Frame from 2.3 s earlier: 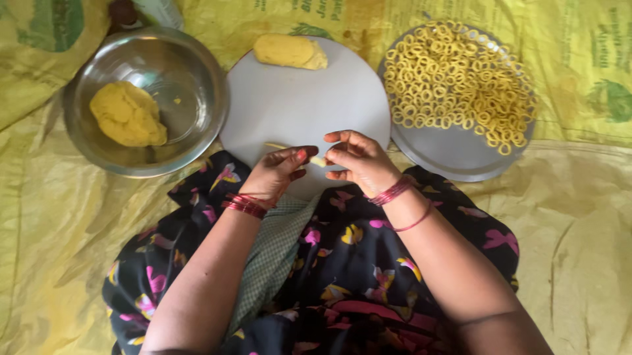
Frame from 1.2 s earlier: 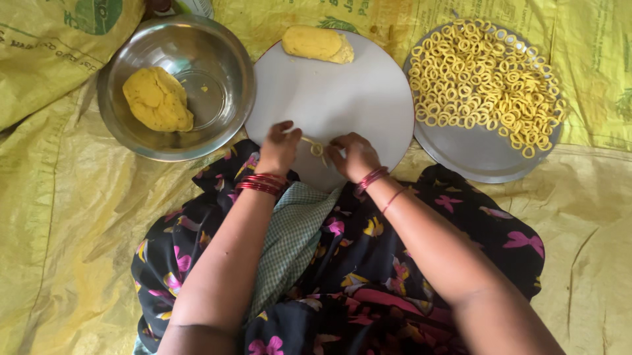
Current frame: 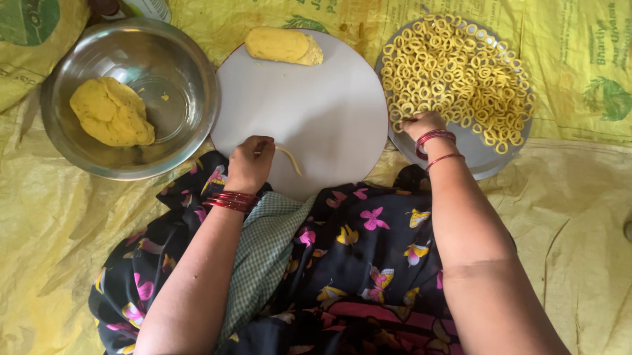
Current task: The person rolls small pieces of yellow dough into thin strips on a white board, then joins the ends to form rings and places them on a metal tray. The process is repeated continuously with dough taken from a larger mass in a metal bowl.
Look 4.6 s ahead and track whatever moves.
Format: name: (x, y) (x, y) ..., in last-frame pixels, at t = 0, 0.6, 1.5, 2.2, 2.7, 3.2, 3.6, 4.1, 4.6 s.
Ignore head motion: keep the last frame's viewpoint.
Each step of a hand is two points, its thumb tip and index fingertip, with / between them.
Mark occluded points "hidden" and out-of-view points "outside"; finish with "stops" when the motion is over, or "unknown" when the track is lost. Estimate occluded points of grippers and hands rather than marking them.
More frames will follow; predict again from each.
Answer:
yellow dough strip / ring: (288, 155) (288, 155) (295, 160) (317, 175) (323, 166) (320, 155) (324, 152) (316, 154) (311, 159)
left hand: (269, 144)/(269, 141) (246, 145)/(247, 136) (288, 164)/(285, 159) (299, 170)/(301, 159) (276, 156)/(281, 139) (312, 174)/(305, 151) (316, 177)/(328, 164) (308, 159)/(310, 155) (302, 157)/(311, 157)
right hand: (399, 125)/(404, 124) (409, 125)/(412, 132) (295, 172)/(294, 154) (313, 155)/(307, 166) (322, 148)/(314, 155) (335, 138)/(328, 140) (336, 139)/(328, 142) (324, 152)/(319, 144) (316, 158)/(311, 150)

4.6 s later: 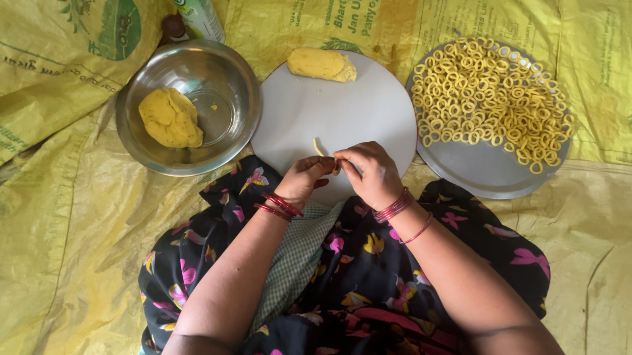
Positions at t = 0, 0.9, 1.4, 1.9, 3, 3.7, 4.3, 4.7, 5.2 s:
yellow dough strip / ring: (337, 164) (337, 164) (337, 164) (336, 162) (520, 101) hidden hidden hidden hidden
left hand: (329, 162)/(337, 162) (326, 157)/(337, 157) (325, 156)/(336, 157) (329, 160)/(334, 156) (327, 154)/(331, 151) (319, 157)/(323, 156) (274, 138)/(270, 128) (275, 134)/(270, 125) (277, 131)/(274, 122)
right hand: (342, 162)/(337, 154) (348, 162)/(345, 146) (350, 157)/(343, 144) (348, 158)/(344, 143) (528, 96)/(532, 94) (495, 134)/(494, 137) (363, 139)/(363, 135) (345, 93)/(353, 82) (340, 79)/(352, 73)

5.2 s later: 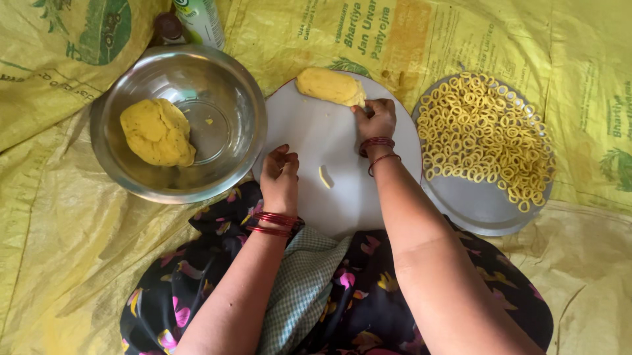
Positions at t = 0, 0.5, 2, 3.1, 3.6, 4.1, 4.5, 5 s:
thin yellow dough strip: hidden (365, 138) (372, 181) (374, 175) hidden hidden hidden hidden
left hand: (293, 159)/(288, 148) (291, 163)/(286, 153) (295, 169)/(290, 158) (300, 177)/(297, 168) (304, 180)/(303, 170) (308, 179)/(307, 168) stops
right hand: (353, 107)/(366, 102) (360, 136)/(368, 130) (368, 186)/(376, 180) (374, 176)/(377, 171) (355, 193)/(381, 166) (350, 190)/(379, 163) (337, 206)/(364, 173) (330, 209)/(352, 172)

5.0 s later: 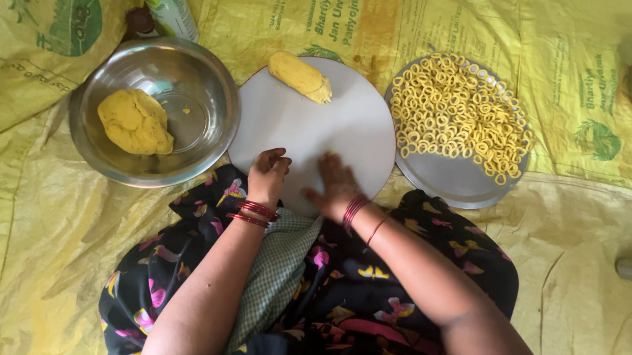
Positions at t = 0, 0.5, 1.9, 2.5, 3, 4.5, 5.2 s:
thin yellow dough strip: hidden hidden (313, 144) (305, 145) (299, 147) (338, 146) (353, 133)
right hand: (305, 189)/(325, 154) (305, 185)/(324, 146) (300, 192)/(312, 150) (291, 191)/(303, 149) (294, 193)/(301, 151) (339, 168)/(363, 132) (333, 165)/(359, 135)

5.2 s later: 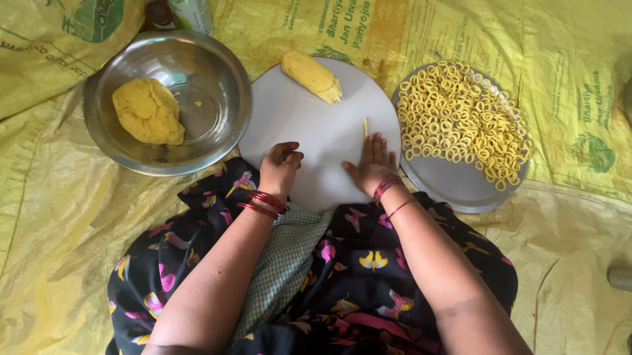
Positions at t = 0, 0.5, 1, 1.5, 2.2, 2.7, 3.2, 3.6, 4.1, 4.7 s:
thin yellow dough strip: (365, 132) (348, 148) (351, 142) (356, 134) (345, 134) (334, 165) (329, 141) (320, 143) (329, 165) (341, 134)
right hand: (343, 162)/(371, 134) (315, 190)/(338, 167) (327, 174)/(354, 149) (341, 150)/(370, 131) (333, 150)/(356, 127) (297, 190)/(317, 163) (309, 169)/(334, 142) (303, 172)/(320, 143) (291, 190)/(306, 156) (328, 156)/(352, 131)

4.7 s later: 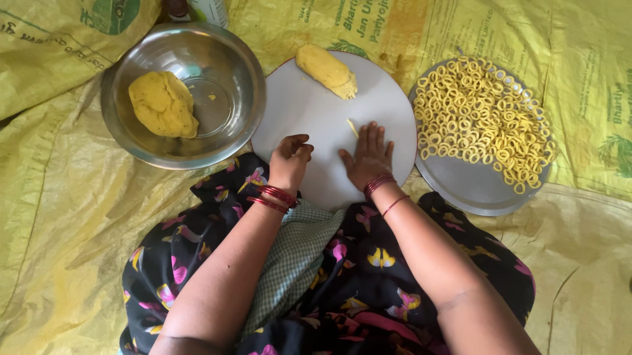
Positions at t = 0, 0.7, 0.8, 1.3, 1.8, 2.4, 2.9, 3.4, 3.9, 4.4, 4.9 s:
thin yellow dough strip: (354, 129) (340, 158) (343, 157) (350, 138) (344, 155) (347, 156) (346, 159) (357, 135) (348, 156) (361, 143) (345, 159)
left hand: (306, 148)/(306, 138) (307, 147)/(307, 137) (307, 147)/(306, 138) (307, 149)/(307, 140) (307, 149)/(308, 139) (308, 149)/(308, 140) (299, 138)/(295, 127) (300, 134)/(296, 123) (300, 135)/(296, 125) stops
right hand: (339, 151)/(364, 126) (323, 205)/(327, 180) (321, 194)/(342, 171) (340, 166)/(365, 141) (328, 189)/(354, 169) (325, 190)/(351, 168) (307, 188)/(330, 161) (321, 136)/(347, 111) (303, 190)/(326, 160) (308, 146)/(329, 117) (343, 206)/(347, 185)

